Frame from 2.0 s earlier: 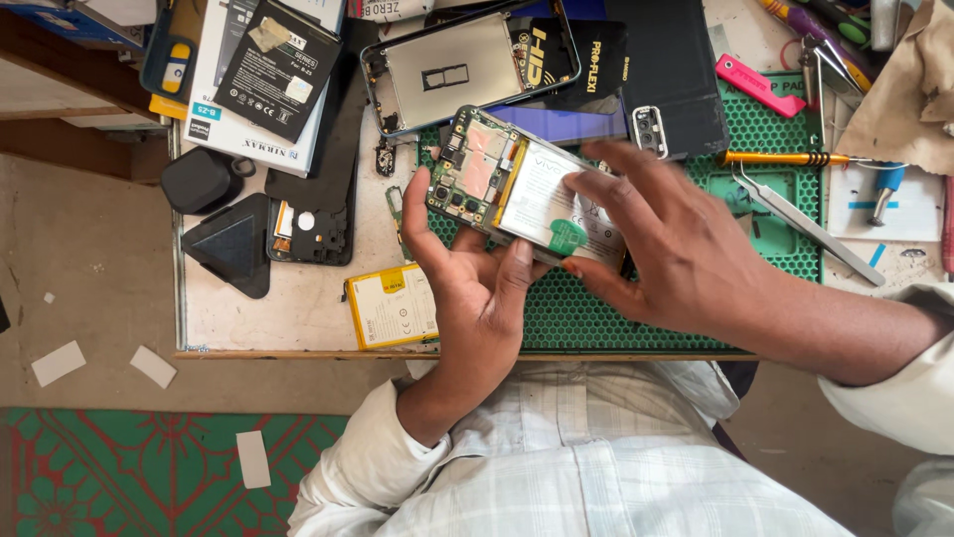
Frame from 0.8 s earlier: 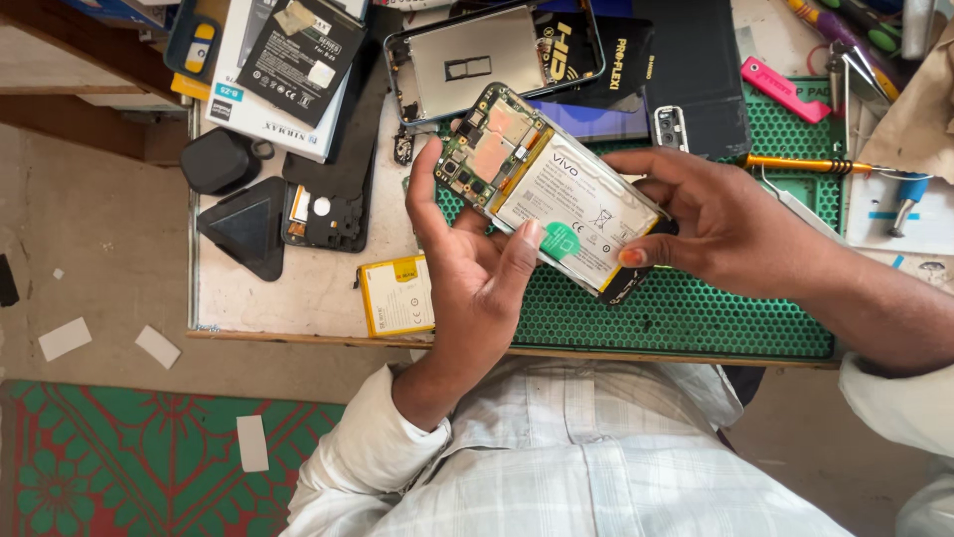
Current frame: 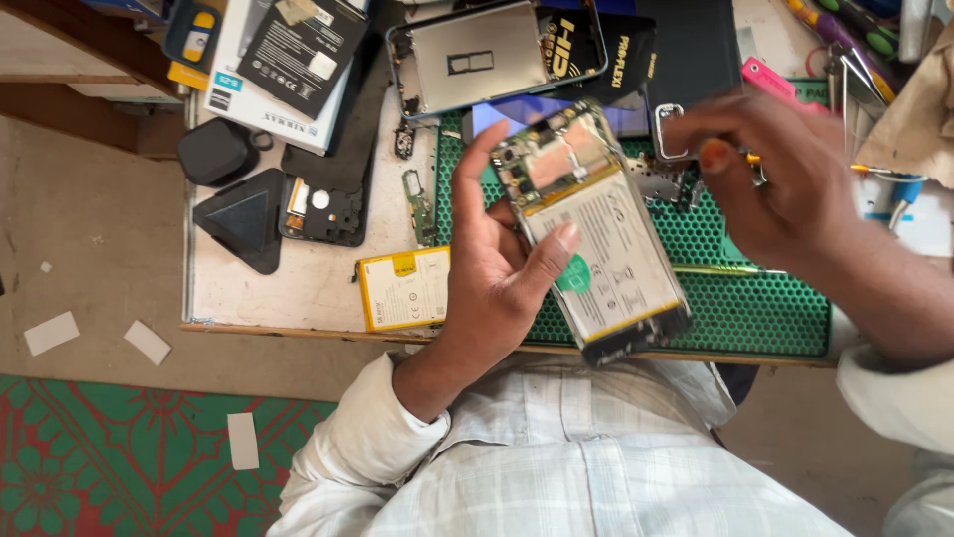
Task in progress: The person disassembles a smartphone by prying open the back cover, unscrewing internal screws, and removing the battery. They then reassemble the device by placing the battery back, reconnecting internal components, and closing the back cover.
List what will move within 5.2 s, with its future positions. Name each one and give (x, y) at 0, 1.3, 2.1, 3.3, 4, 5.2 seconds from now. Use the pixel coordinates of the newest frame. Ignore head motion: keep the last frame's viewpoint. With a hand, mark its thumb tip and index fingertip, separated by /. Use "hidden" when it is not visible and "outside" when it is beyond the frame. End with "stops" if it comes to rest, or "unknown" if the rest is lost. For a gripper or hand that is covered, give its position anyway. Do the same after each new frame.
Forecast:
opened Vivo smartphone with battery: (590, 233) (647, 289) (608, 236) (597, 231) (600, 242) (594, 216)
left hand: (571, 229)/(504, 128) (629, 279)/(584, 162) (585, 233)/(513, 136) (499, 242)/(528, 227) (543, 260)/(519, 245) (541, 223)/(534, 207)
right hand: (683, 162)/(665, 136) (644, 248)/(654, 238) (654, 225)/(627, 210) (660, 238)/(670, 220) (655, 229)/(671, 229) (604, 241)/(654, 196)

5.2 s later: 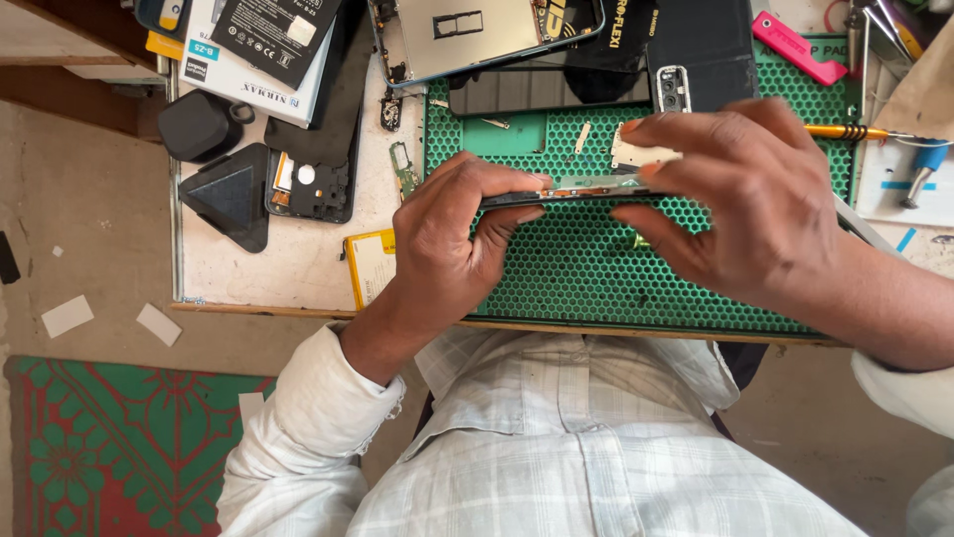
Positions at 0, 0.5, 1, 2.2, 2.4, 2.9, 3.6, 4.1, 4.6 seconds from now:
left hand: (540, 198)/(532, 180) (551, 214)/(541, 191) (552, 215)/(542, 188) (540, 183)/(526, 160) stops
right hand: (607, 215)/(660, 165) (601, 210)/(634, 202) (600, 207)/(627, 198) (595, 180)/(620, 162) (595, 178)/(620, 163) (601, 178)/(619, 163) (602, 183)/(620, 162) (596, 180)/(614, 165) (589, 176)/(615, 161)

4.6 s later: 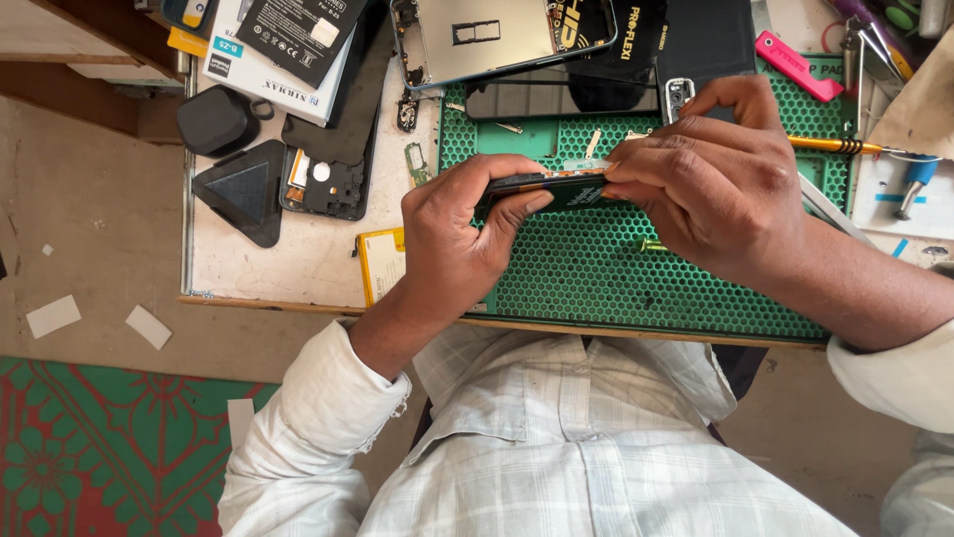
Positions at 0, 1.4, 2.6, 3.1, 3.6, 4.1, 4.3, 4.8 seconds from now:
right hand: (595, 185)/(622, 171) (608, 175)/(619, 160) (610, 175)/(620, 162) (612, 173)/(620, 163) (608, 174)/(618, 160) (608, 173)/(620, 158) (608, 173)/(618, 160) (601, 178)/(618, 160)

